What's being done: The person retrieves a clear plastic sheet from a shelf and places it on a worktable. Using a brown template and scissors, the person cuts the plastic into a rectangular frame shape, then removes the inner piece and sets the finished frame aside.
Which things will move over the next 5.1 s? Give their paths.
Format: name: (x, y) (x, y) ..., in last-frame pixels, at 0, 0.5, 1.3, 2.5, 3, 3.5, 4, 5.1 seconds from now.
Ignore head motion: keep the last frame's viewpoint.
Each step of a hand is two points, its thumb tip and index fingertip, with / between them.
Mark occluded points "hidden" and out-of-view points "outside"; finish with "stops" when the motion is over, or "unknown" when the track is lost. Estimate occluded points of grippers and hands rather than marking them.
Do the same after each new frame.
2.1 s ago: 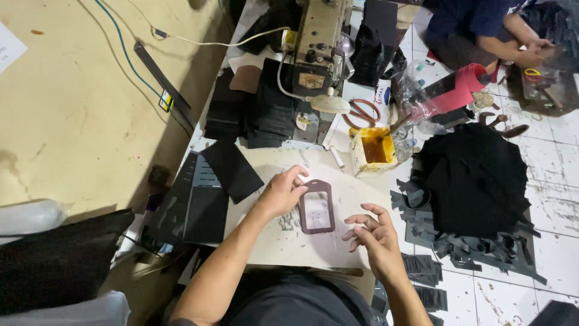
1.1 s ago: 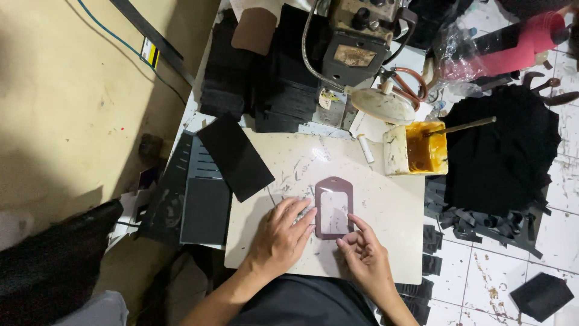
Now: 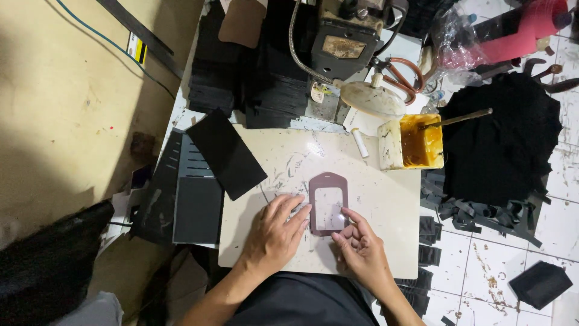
left hand: (305, 223)/(308, 205) (303, 222)/(309, 205) (299, 225)/(314, 205) (301, 212)/(302, 202) (298, 210)/(302, 199) (291, 206)/(290, 190) (309, 210)/(299, 187) (307, 211)/(300, 187)
right hand: (334, 238)/(341, 209) (335, 238)/(341, 210) (355, 236)/(346, 225) (347, 214)/(350, 200) (345, 213)/(348, 198) (344, 211)/(347, 197) (345, 211)/(349, 196) (347, 212)/(365, 185)

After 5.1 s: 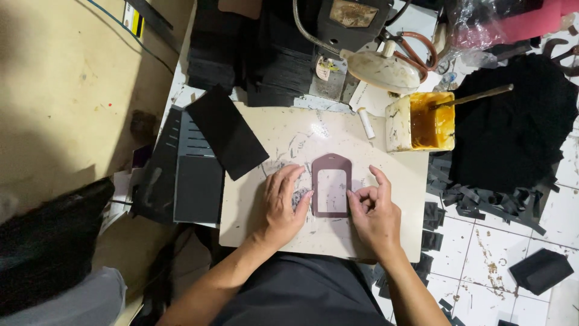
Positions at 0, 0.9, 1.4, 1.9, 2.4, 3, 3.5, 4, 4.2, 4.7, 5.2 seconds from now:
left hand: (312, 192)/(305, 168) (311, 189)/(306, 166) (312, 191)/(307, 166) (310, 190)/(307, 167) (312, 187)/(314, 173) (316, 190)/(316, 175) (316, 189)/(316, 174) (318, 190)/(314, 165) (313, 185)/(312, 162) stops
right hand: (352, 194)/(372, 167) (351, 194)/(378, 162) (352, 194)/(379, 162) (352, 194)/(381, 163) (352, 194)/(380, 161) (372, 188)/(390, 162) (366, 198)/(385, 170) (355, 204)/(380, 174) (361, 203)/(386, 174) (420, 182)/(422, 175) (427, 85)/(434, 69)

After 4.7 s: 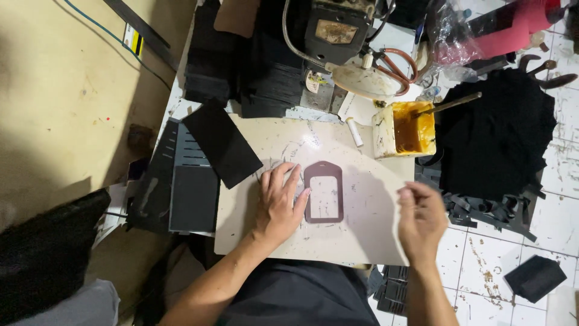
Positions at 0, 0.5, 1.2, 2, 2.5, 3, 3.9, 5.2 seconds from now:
clear plastic sheet: (324, 197) (326, 201) (325, 200) (325, 201) (322, 199) (313, 169) (312, 182) (316, 180)
scissors with brown handles: (387, 65) (387, 65) (385, 62) (424, 50) (505, 155) (356, 253) (336, 251) (343, 241)
left hand: (310, 190)/(303, 167) (311, 191)/(304, 169) (310, 192)/(305, 169) (311, 192)/(306, 171) (310, 192)/(306, 181) (296, 186)/(301, 174) (303, 188)/(309, 174) (307, 187)/(313, 174)
right hand: (408, 189)/(409, 182) (411, 100)/(416, 85) (396, 80)/(396, 58) (428, 73)/(425, 48) (484, 178)/(480, 160) (376, 256)/(343, 238) (330, 270)/(321, 241) (334, 256)/(324, 239)

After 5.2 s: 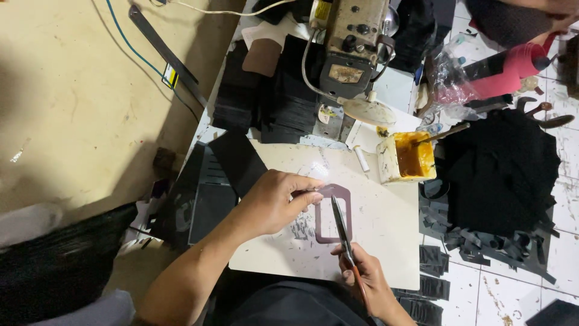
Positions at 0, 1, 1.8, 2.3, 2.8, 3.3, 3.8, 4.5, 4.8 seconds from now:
clear plastic sheet: (323, 194) (324, 203) (344, 206) (331, 215) (326, 221) stops
scissors with brown handles: (348, 251) (349, 248) (378, 243) (382, 209) (374, 207) stops
left hand: (315, 200)/(320, 188) (322, 213)/(327, 199) (341, 211)/(347, 204) (318, 214)/(320, 208) (308, 225)/(304, 204) (301, 220)/(304, 208) (298, 222)/(307, 208) stops
right hand: (341, 268)/(330, 254) (338, 265)/(332, 251) (366, 255)/(368, 241) (384, 230)/(389, 214) (341, 237)/(347, 224) (340, 231)/(344, 222) (340, 230)/(343, 222) (341, 227)/(352, 221) (341, 226)/(352, 220)

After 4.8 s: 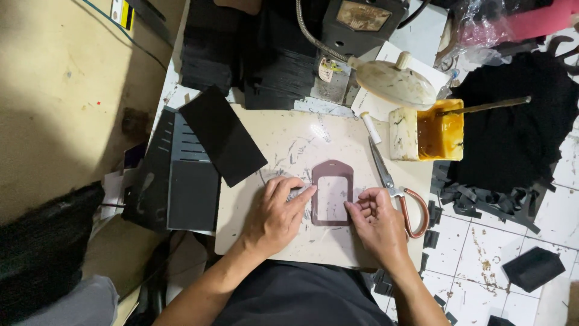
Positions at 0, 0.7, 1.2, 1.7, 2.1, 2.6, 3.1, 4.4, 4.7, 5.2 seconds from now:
left hand: (301, 199)/(316, 190) (300, 197)/(317, 186) (301, 197)/(317, 187) (314, 204)/(318, 185) (312, 201)/(318, 184) (313, 201)/(319, 184) (313, 201)/(319, 184) (312, 198)/(318, 184) (314, 200)/(316, 183) (316, 201)/(316, 183)
right hand: (350, 204)/(362, 197) (349, 201)/(363, 196) (348, 202)/(363, 195) (348, 200)/(364, 193) (348, 199)/(365, 190) (356, 207)/(371, 195) (359, 208)/(371, 196) (371, 212)/(377, 198) (384, 214)/(398, 197) (342, 220)/(358, 197)

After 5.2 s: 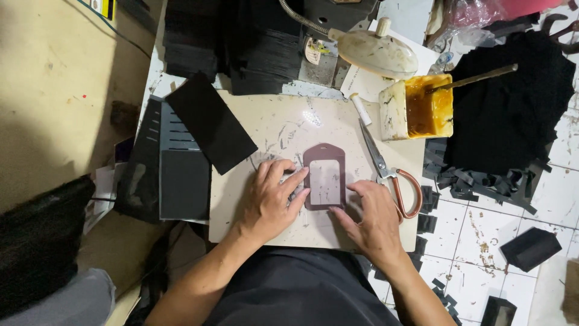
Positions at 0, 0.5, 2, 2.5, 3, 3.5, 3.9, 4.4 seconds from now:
clear plastic sheet: (325, 185) (325, 183) (326, 185) (326, 185) (328, 192) (329, 197) (331, 200) (336, 197)
scissors with brown handles: (385, 170) (385, 170) (385, 170) (385, 170) (385, 170) (385, 170) (388, 182) (372, 231)
left hand: (306, 189)/(305, 171) (307, 190)/(307, 170) (310, 211)/(300, 180) (308, 191)/(308, 163) (314, 196)/(311, 188) (311, 211)/(312, 198) (315, 198)/(315, 195) (320, 195)/(318, 190)
right hand: (333, 208)/(347, 183) (324, 207)/(338, 181) (324, 211)/(345, 188) (325, 210)/(350, 187) (324, 211)/(363, 178) (342, 215)/(369, 146) (386, 201)/(410, 172) (367, 249)/(359, 225)

